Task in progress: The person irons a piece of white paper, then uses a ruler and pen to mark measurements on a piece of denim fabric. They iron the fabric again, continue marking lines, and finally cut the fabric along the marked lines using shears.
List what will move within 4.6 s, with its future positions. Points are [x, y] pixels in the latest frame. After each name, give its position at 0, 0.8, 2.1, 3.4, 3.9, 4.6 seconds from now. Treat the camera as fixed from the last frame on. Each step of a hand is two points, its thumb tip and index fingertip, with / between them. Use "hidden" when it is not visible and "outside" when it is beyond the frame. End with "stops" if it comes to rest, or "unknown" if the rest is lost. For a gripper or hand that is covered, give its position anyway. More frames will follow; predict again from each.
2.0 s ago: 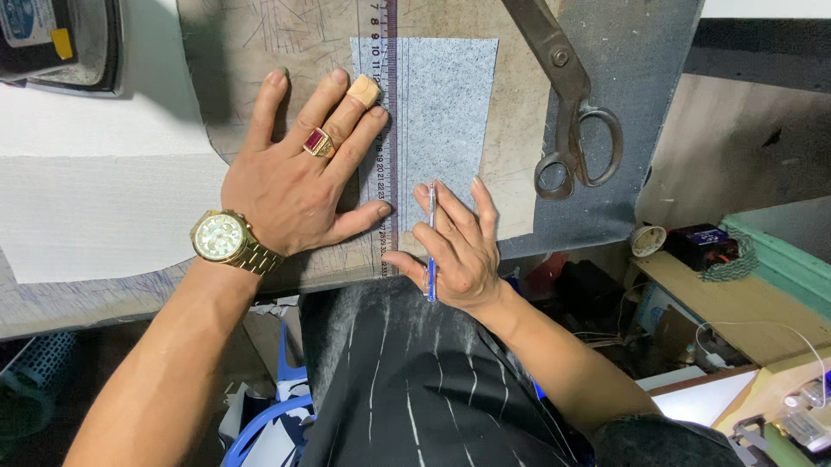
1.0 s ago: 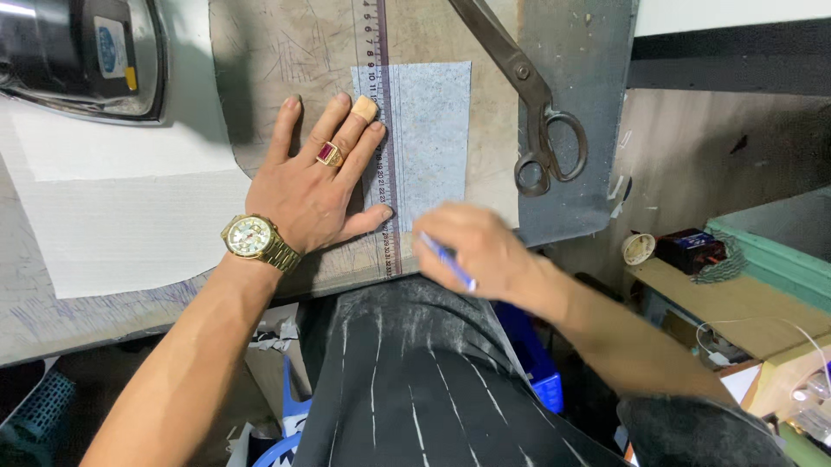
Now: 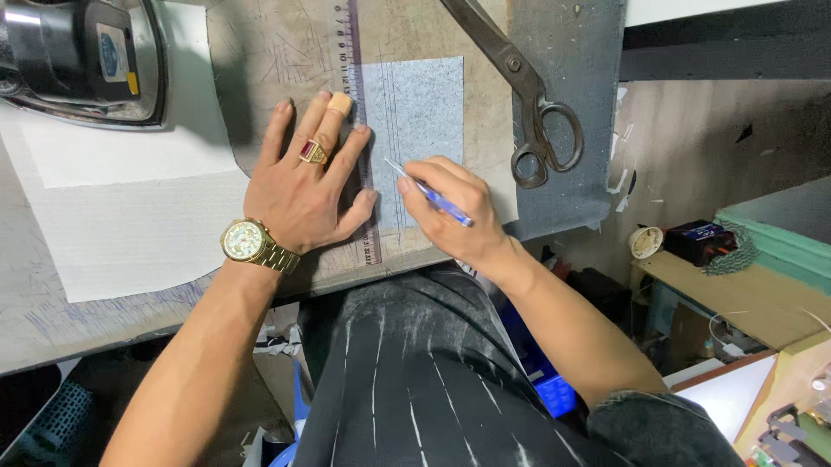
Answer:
clear plastic ruler: [358, 130] [351, 128] [177, 285] outside outside outside
blue ballpoint pen: [430, 193] [484, 199] outside [168, 74] [248, 97] [54, 278]
steam iron with hose: [71, 54] [71, 54] [4, 60] [188, 112] [244, 123] [86, 169]
left hand: [375, 185]/[365, 130] [375, 187]/[362, 128] [135, 371]/[148, 360] outside outside outside
right hand: [403, 182]/[402, 171] [464, 182]/[456, 183] outside [69, 11]/[163, 53] [162, 33]/[254, 43] [19, 284]/[7, 262]

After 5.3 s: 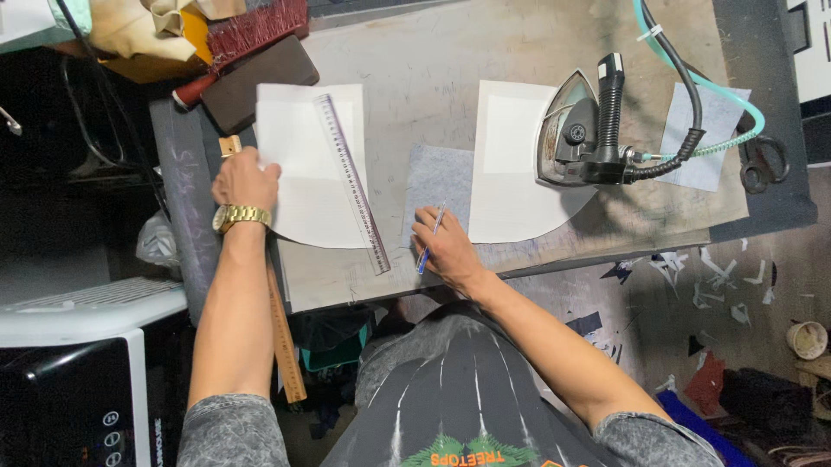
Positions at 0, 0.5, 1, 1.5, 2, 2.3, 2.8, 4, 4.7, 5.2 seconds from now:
clear plastic ruler: [353, 184] [341, 184] [357, 205] [403, 201] stops
blue ballpoint pen: [430, 241] [417, 249] [482, 293] [454, 289] [457, 273] [497, 243] [458, 180] [426, 274] [423, 260] [427, 265]
blue-grey fabric rectangle: [438, 197] [417, 205] stops
left hand: [279, 172]/[262, 167] [336, 209]/[312, 209] [361, 236]/[356, 232] [413, 244]/[410, 196] [409, 240]/[408, 186] stops
right hand: [413, 238]/[413, 229] [403, 245]/[400, 229] [458, 287]/[454, 278] [426, 280]/[431, 277] [431, 274]/[434, 254] [484, 228]/[479, 227] [442, 177]/[445, 172] [413, 272]/[415, 274] [403, 266]/[415, 255] [406, 273]/[419, 260]

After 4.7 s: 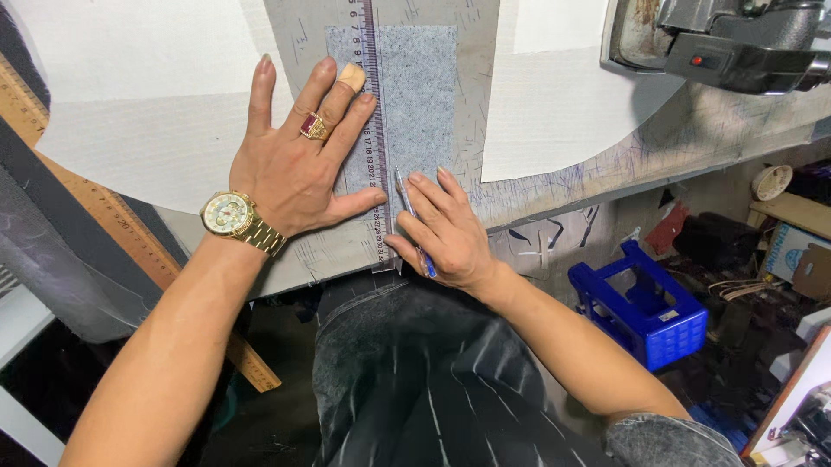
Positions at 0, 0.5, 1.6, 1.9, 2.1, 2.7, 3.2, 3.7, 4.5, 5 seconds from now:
blue ballpoint pen: [414, 223] [421, 228] [421, 227] [427, 227] [467, 157] [423, 267] [422, 239] [421, 226] [479, 187] [499, 187]
right hand: [386, 236]/[402, 216] [391, 243]/[408, 222] [389, 247]/[409, 222] [404, 231]/[414, 224] [442, 157]/[438, 137] [404, 265]/[403, 253] [404, 237]/[401, 241] [393, 233]/[405, 222] [461, 192]/[471, 156] [480, 177]/[482, 166]

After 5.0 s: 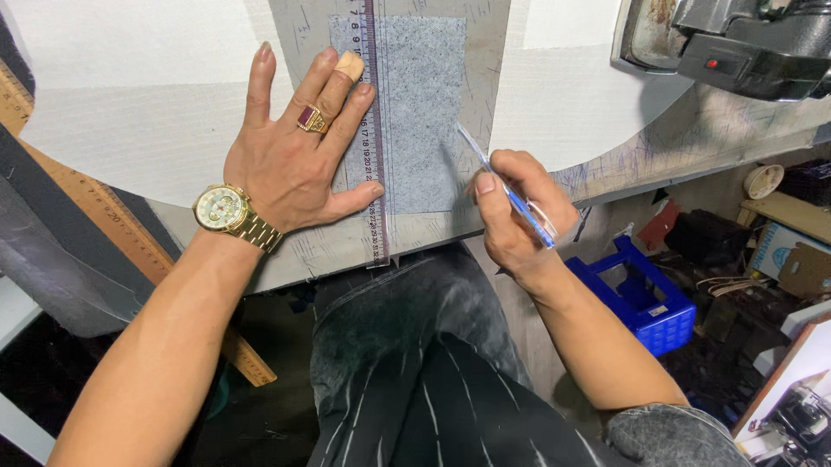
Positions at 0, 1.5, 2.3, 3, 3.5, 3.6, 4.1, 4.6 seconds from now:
clear plastic ruler: [369, 119] [365, 119] [364, 119] [365, 119] [323, 144] [327, 160] [303, 151] [167, 139]
blue ballpoint pen: [506, 187] [478, 86] [420, 96] [424, 206] [486, 259] [496, 250] [361, 22] [359, 190]
blue-grey fabric rectangle: [396, 114] [396, 114] [396, 114] [396, 114] [396, 114] [396, 114] [363, 119] [306, 211]
left hand: [386, 184]/[371, 87] [381, 185]/[366, 87] [380, 185]/[366, 85] [381, 187]/[364, 85] [332, 213]/[333, 154] [325, 225]/[325, 202] [327, 239]/[287, 218] [250, 248]/[240, 240]
right hand: [487, 177]/[488, 164] [450, 80]/[452, 64] [398, 95]/[394, 98] [402, 200]/[398, 195] [461, 256]/[457, 242] [469, 245]/[465, 231] [355, 53]/[360, 26] [332, 220]/[323, 198]

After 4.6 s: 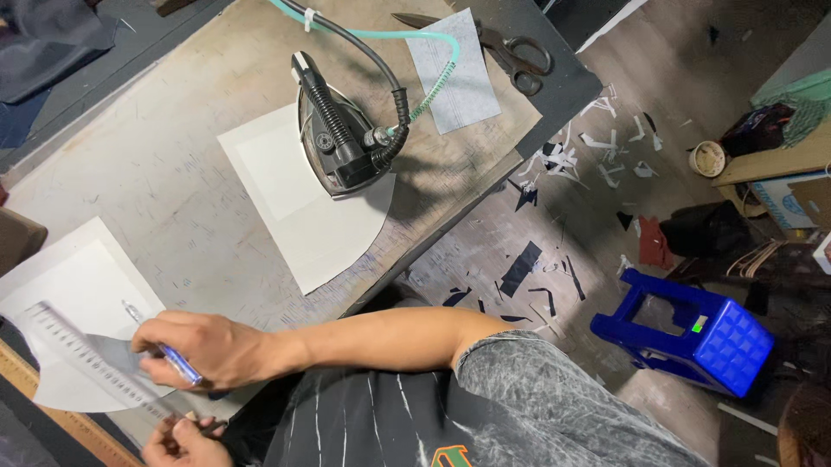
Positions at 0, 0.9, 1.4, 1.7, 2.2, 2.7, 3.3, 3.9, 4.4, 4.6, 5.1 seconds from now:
clear plastic ruler: [106, 370] [204, 328] [199, 330] [203, 328] [205, 325] [197, 330] [180, 334] [187, 329] stops
blue ballpoint pen: [162, 342] [249, 339] [249, 343] [247, 345] [242, 337] [246, 334] [249, 330] [243, 324] [231, 324] [224, 324] [208, 321]
blue-grey fabric rectangle: [136, 367] [242, 308] [240, 309] [236, 312] [234, 315] [237, 315] stops
left hand: [178, 422]/[172, 420] [163, 380]/[169, 360] [162, 373]/[167, 354] [161, 372]/[166, 351] [160, 367]/[169, 349] [156, 368]/[166, 350] [217, 374]/[210, 365] [224, 361]/[188, 324] stops
right hand: [143, 364]/[139, 355] [242, 359]/[234, 342] [239, 361]/[233, 347] [239, 359]/[231, 349] [233, 352]/[225, 342] [241, 349]/[231, 340] [240, 345]/[235, 334] [233, 330]/[229, 321] [220, 330]/[222, 322] [213, 329]/[217, 321] [195, 326]/[198, 321]

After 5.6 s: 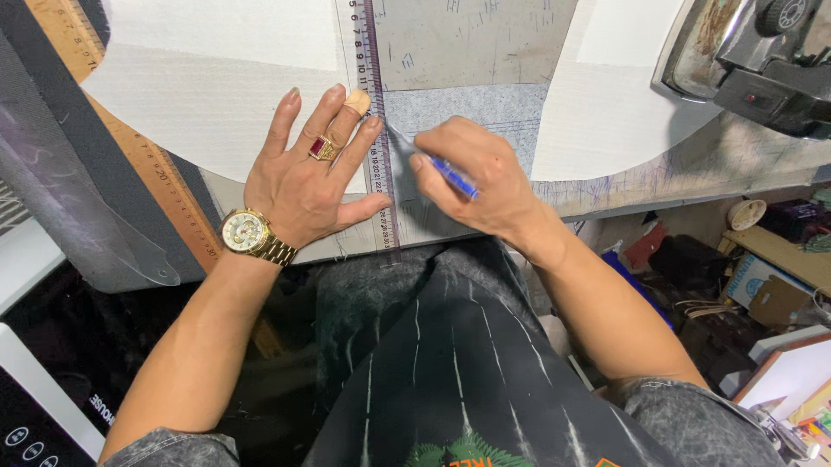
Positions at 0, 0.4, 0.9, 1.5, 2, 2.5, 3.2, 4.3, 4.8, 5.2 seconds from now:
clear plastic ruler: [370, 130] [369, 128] [362, 119] [299, 131] [300, 139] [308, 134] [308, 136] [388, 131] [395, 125] [387, 121]
blue ballpoint pen: [435, 162] [426, 187] [445, 201] [492, 188] outside outside outside [508, 229] [554, 209] [558, 208]
steam iron with hose: [756, 49] [756, 49] [756, 49] [756, 49] [799, 5] outside [662, 59] [677, 65] stops
left hand: [396, 194]/[378, 120] [396, 197]/[376, 121] [382, 200]/[373, 132] [303, 230]/[273, 212] [285, 224]/[264, 211] [284, 221]/[264, 207] [285, 225]/[270, 200] [311, 125]/[313, 115] [310, 119]/[310, 114] [300, 117]/[300, 113]
right hand: [414, 162]/[413, 156] [406, 184]/[407, 173] [421, 201]/[415, 186] [487, 178]/[471, 162] outside outside [632, 58]/[698, 27] [488, 228]/[483, 212] [532, 192]/[538, 185] [537, 191]/[540, 187]

